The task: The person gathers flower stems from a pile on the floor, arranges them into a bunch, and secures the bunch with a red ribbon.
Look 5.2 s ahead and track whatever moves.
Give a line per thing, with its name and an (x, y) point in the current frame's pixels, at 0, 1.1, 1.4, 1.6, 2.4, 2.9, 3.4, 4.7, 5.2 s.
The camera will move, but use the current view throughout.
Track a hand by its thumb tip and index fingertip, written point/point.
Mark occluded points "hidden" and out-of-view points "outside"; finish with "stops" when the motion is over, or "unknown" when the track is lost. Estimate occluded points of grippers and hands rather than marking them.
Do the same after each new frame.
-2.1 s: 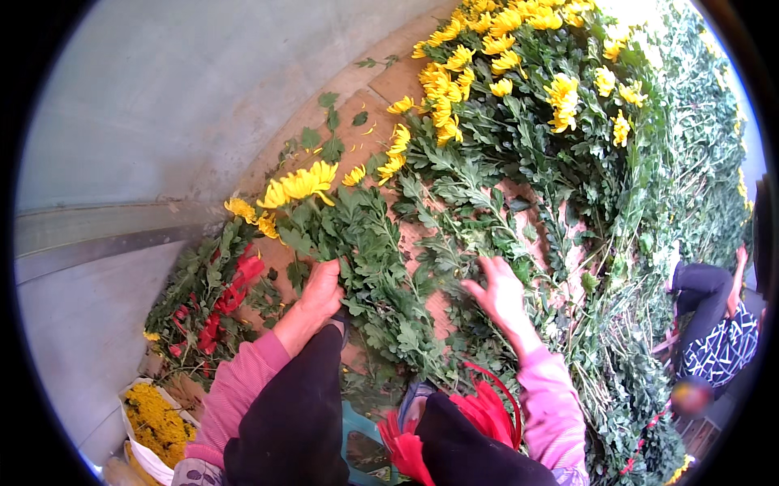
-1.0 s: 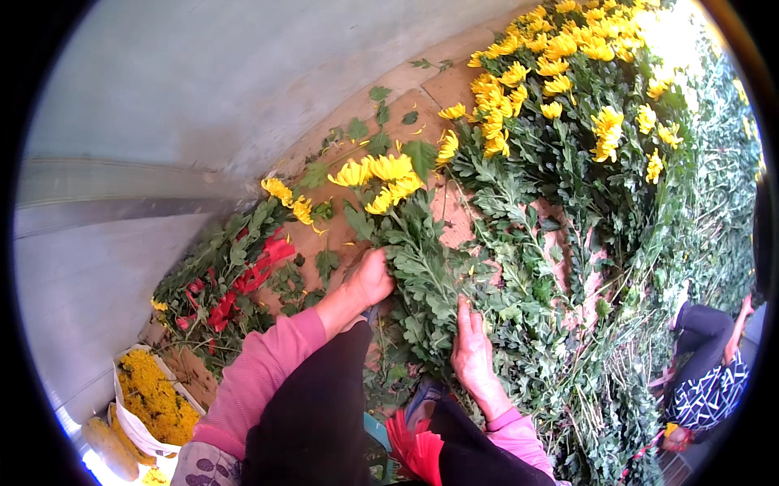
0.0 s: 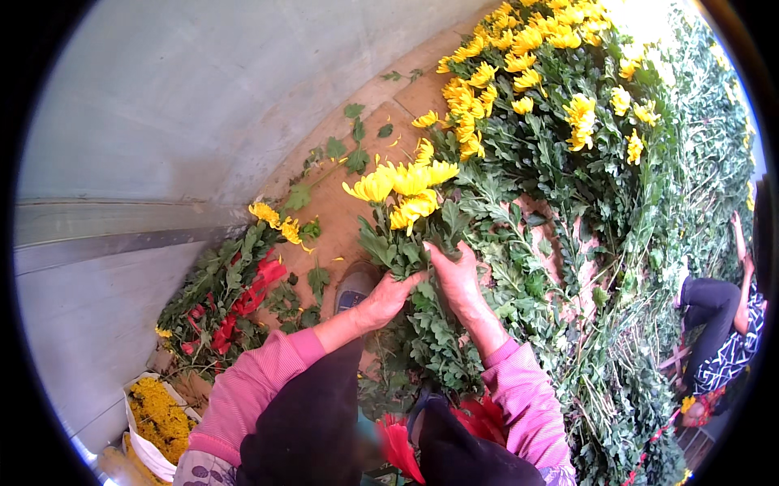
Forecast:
bunch of yellow chrysanthemums: (424, 267) (375, 276) (380, 277) (379, 274) (382, 265) (381, 273) (370, 283) (361, 283) (363, 284)
yellow chrysanthemum stem: (489, 213) (476, 231) (545, 185) (465, 256) stops
yellow chrysanthemum stem: hidden (466, 208) (466, 208) (466, 208) (405, 284) hidden hidden hidden hidden
left hand: (423, 274)/(428, 256) (366, 264)/(372, 267) (369, 263)/(375, 266) (372, 262)/(379, 263) (384, 260)/(389, 249) (378, 261)/(384, 254) (364, 262)/(370, 256) (351, 262)/(359, 260) (351, 263)/(359, 260)
right hand: (425, 244)/(427, 232) (511, 262)/(510, 247) (544, 238)/(565, 218) (497, 247)/(504, 222) (434, 331)/(425, 303) (437, 320)/(450, 302) (529, 249)/(547, 229) (591, 242)/(617, 223) (572, 259)/(571, 256)

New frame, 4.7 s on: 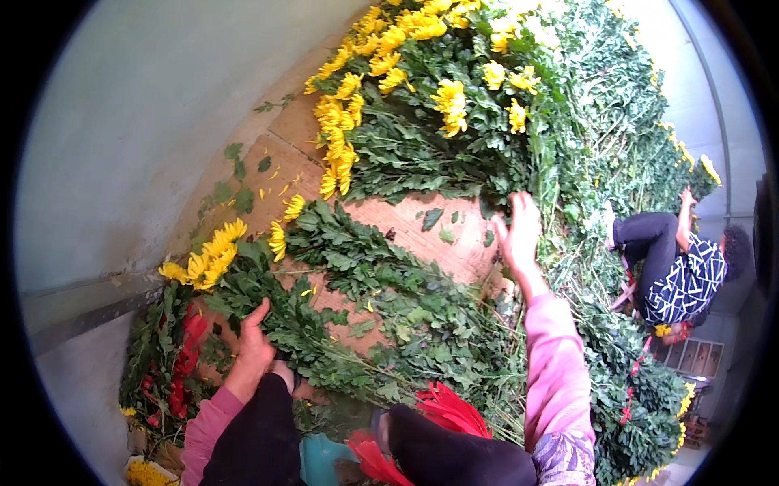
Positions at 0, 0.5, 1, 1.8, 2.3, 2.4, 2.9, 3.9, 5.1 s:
yellow chrysanthemum stem: hidden (512, 191) (494, 248) (427, 266) (437, 281) (437, 281) (437, 281) (471, 269) (392, 235)
yellow chrysanthemum stem: hidden hidden (487, 185) (430, 231) (486, 235) (478, 233) (469, 253) (483, 256) hidden
right hand: (498, 220)/(520, 195) (482, 241)/(481, 238) (520, 221)/(535, 203) (440, 287)/(443, 276) (491, 267)/(496, 254) (494, 266)/(496, 256) (466, 304)/(476, 288) (490, 296)/(496, 281) (414, 271)/(416, 252)

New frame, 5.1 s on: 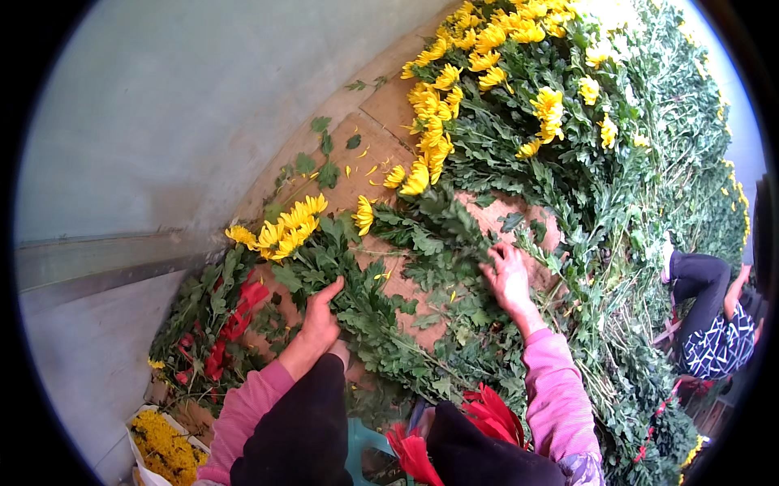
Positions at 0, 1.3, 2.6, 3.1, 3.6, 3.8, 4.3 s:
bunch of yellow chrysanthemums: (347, 298) (378, 261) (384, 260) (389, 264) (320, 301) (352, 299) (371, 295)
left hand: (341, 281)/(343, 272) (374, 258)/(381, 255) (366, 259)/(376, 255) (381, 267)/(383, 256) (333, 264)/(340, 261) (329, 262)/(336, 259) (349, 273)/(358, 271)
right hand: (485, 270)/(490, 251) (436, 310)/(429, 269) (418, 322)/(421, 286) (415, 311)/(416, 279) (469, 320)/(475, 311) (499, 319)/(506, 306) (594, 222)/(596, 218)

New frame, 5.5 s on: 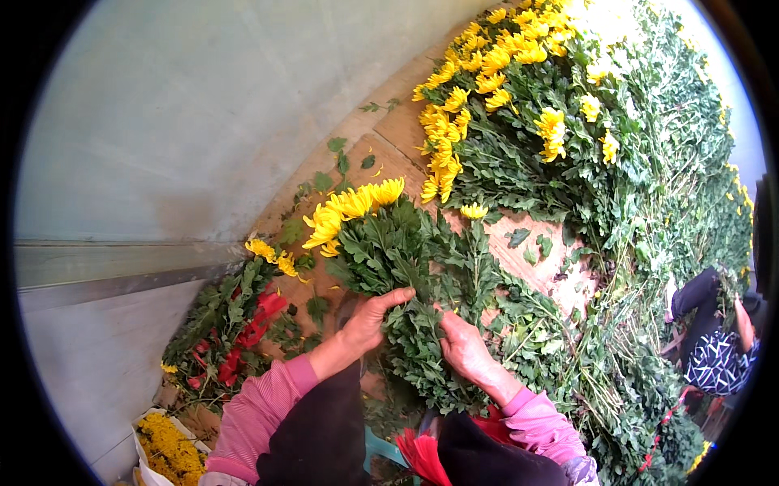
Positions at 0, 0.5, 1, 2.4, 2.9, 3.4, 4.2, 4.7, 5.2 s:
bunch of yellow chrysanthemums: (404, 279) (330, 289) hidden outside outside outside outside outside outside
left hand: (404, 289)/(419, 289) (332, 279)/(350, 268) unknown
right hand: (445, 336)/(433, 306) (478, 352)/(477, 339) (526, 368)/(545, 347) outside outside outside outside (520, 433)/(511, 432) (530, 420)/(514, 416)

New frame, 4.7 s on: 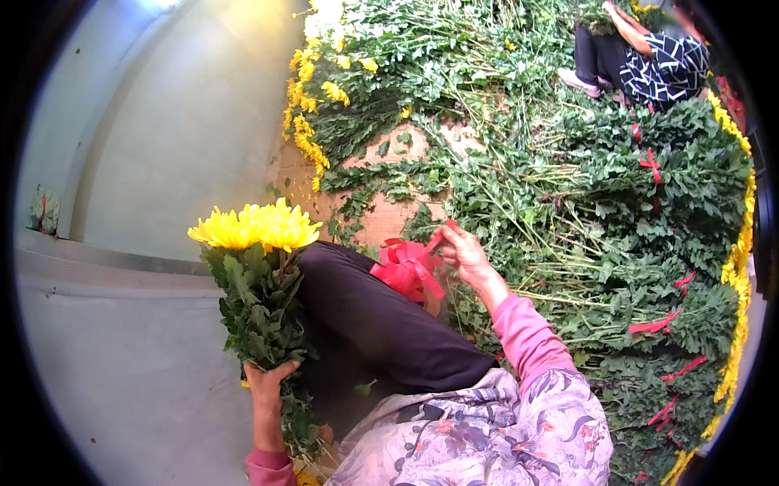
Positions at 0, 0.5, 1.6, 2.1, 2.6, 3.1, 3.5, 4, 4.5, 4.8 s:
bunch of yellow chrysanthemums: (265, 328) (270, 316) (273, 308) (263, 317) (256, 290) (325, 327) (327, 339) (352, 315) (347, 325) (342, 318)
red ribbon strip: (436, 239) hidden (448, 211) (508, 189) (301, 321) (293, 332) (323, 279) (329, 335) (312, 313) (316, 296)
left hand: (295, 363)/(275, 337) (300, 358)/(284, 331) (306, 349)/(288, 318) (293, 358)/(275, 326) (285, 379)/(290, 333) (347, 330)/(333, 310) (357, 318)/(343, 304) (341, 322)/(341, 316) (317, 310)/(324, 309) (320, 298)/(331, 292)
right hand: (445, 227)/(439, 231) (447, 215)/(448, 228) (456, 206)/(454, 211) (570, 157)/(564, 153) (314, 333)/(308, 331) (296, 311)/(299, 319) (297, 254)/(310, 268) (299, 313)/(298, 315) (316, 279)/(322, 301) (321, 278)/(322, 297)

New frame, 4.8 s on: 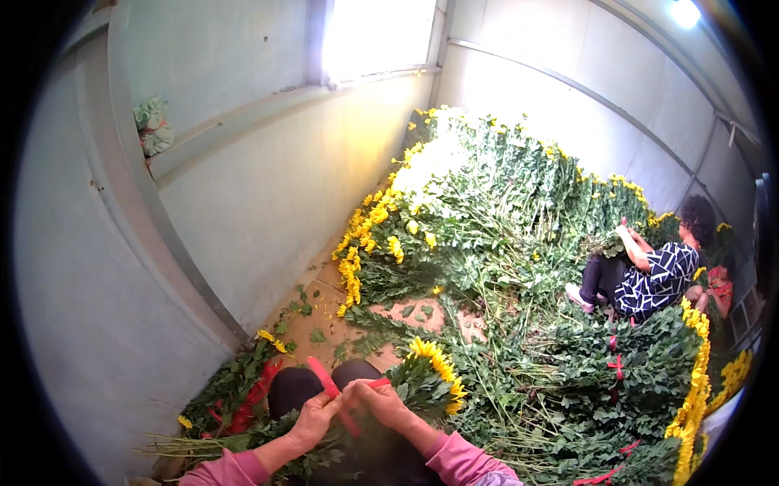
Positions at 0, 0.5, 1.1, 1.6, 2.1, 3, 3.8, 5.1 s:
bunch of yellow chrysanthemums: (353, 419) (370, 405) (367, 410) (353, 409) (345, 421) (354, 423) (351, 424) (358, 424)
red ribbon strip: (338, 395) (320, 385) (330, 404) (340, 408) (338, 412) (360, 420) (351, 418) (360, 418)
left hand: (339, 398)/(349, 397) (319, 384)/(329, 391) (331, 410)/(332, 404) (337, 404)/(334, 397) (328, 410)/(317, 406) (361, 433)/(357, 422) (337, 423)/(338, 415) (346, 430)/(344, 425)
right hand: (355, 384)/(345, 397) (329, 412)/(335, 396) (346, 412)/(348, 408) (348, 405)/(344, 404) (365, 424)/(366, 418) (370, 412)/(367, 412) (358, 417)/(364, 417) (401, 394)/(405, 391)

